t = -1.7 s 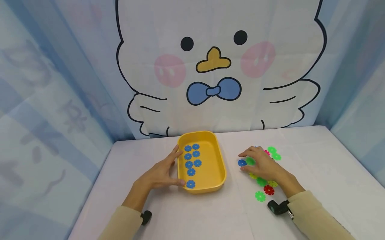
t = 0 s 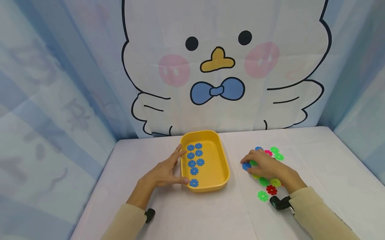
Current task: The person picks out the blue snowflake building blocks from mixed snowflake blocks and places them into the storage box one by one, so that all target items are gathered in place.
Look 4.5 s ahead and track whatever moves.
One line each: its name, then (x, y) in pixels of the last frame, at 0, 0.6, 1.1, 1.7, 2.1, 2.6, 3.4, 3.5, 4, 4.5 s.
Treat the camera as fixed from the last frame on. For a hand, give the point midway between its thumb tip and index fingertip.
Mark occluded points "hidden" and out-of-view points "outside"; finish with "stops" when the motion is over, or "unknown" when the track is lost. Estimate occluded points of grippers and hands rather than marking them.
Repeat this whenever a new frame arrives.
blue snowflake block: (247, 166) (247, 167) (247, 169) (243, 163) (239, 156) (232, 154) (217, 153) (215, 154) (207, 157) (202, 162)
right hand: (244, 166) (243, 169) (244, 170) (240, 164) (237, 159) (229, 155) (215, 154) (213, 155) (205, 159) (201, 164)

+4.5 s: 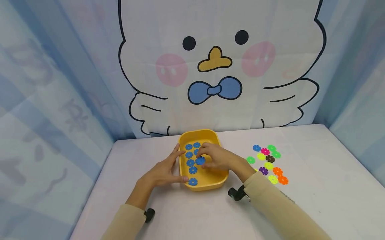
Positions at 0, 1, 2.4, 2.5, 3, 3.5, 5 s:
right hand: (200, 163) (201, 169) (201, 164) (202, 163) (209, 157) (221, 152) (246, 149)

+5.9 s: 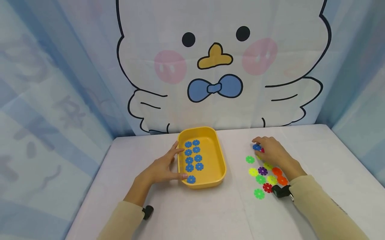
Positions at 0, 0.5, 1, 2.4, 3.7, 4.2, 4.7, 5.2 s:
blue snowflake block: (257, 147) (257, 149) (257, 149) (247, 147) (223, 148) (213, 152) (206, 155) (200, 161)
right hand: (253, 147) (253, 147) (252, 150) (241, 150) (219, 151) (209, 155) (203, 157) (198, 164)

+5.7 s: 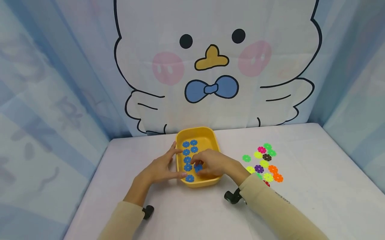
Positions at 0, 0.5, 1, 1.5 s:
blue snowflake block: (199, 168) (199, 173) (197, 175) (198, 177)
right hand: (195, 169) (195, 175) (194, 174) (197, 177)

